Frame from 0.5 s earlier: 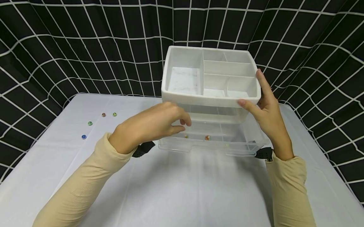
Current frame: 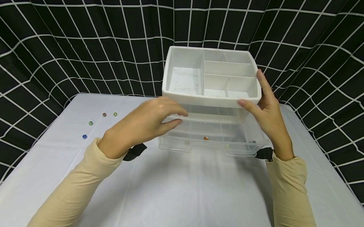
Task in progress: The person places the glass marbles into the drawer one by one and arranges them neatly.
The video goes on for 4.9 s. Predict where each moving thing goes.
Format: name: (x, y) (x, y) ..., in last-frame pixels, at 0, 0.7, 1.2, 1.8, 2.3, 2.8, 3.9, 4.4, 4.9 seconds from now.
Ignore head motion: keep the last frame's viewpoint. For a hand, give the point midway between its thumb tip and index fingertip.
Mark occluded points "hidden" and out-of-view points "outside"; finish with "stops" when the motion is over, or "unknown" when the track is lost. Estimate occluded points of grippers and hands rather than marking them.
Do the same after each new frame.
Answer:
left hand: (187, 120) (168, 115) (154, 113) (140, 115) (133, 118) (126, 123) (112, 126) (107, 126) (102, 128)

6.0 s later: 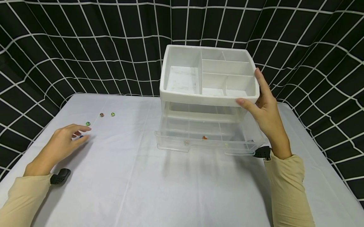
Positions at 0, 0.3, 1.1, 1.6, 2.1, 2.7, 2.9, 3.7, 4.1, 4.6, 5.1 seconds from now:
blue glass marble: (81, 137) (81, 137) (81, 137) (82, 137) (84, 140) (85, 140) (86, 139) (91, 136) (94, 136) (98, 135) (105, 135)
left hand: (91, 134) (90, 135) (87, 138) (86, 139) (88, 142) (90, 141) (91, 140) (97, 137) (99, 138) (103, 137) (109, 138)

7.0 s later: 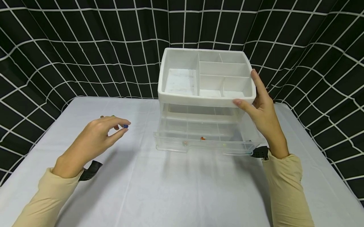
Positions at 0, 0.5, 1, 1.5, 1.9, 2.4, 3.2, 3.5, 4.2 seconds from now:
blue glass marble: (125, 126) (131, 122) (140, 119) (148, 115) (155, 115) (167, 115) (180, 120) (181, 124) (182, 128)
left hand: (130, 128) (136, 125) (146, 121) (153, 117) (161, 116) (172, 116) (187, 122) (187, 126) (186, 130)

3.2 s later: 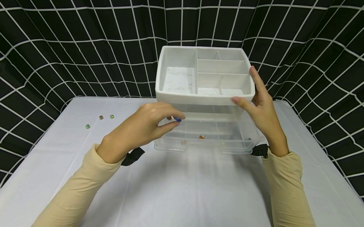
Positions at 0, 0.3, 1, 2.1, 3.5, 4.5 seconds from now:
blue glass marble: (178, 119) (179, 123) (180, 127) (162, 141) stops
left hand: (184, 122) (185, 125) (184, 130) (172, 115) (134, 107) (120, 102)

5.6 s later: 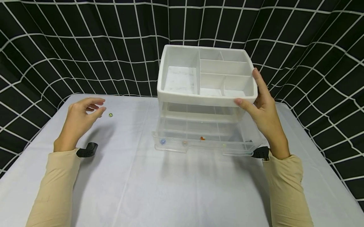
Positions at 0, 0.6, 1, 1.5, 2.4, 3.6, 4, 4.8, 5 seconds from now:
left hand: (108, 104) (101, 108) (97, 110) (93, 115) (89, 122) (89, 127) (91, 127) (94, 124) (95, 123)

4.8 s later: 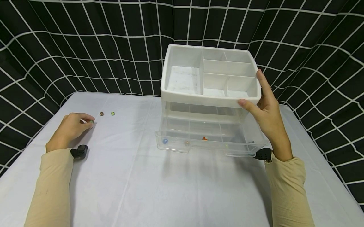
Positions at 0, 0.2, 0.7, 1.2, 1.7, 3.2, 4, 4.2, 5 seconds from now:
green glass marble: (92, 122) (93, 121) (97, 118) (100, 117) (104, 116) (116, 112) (124, 110) (126, 110) (132, 109)
left hand: (96, 122) (97, 121) (101, 119) (105, 117) (108, 116) (121, 112) (129, 112) (131, 112) (136, 110)

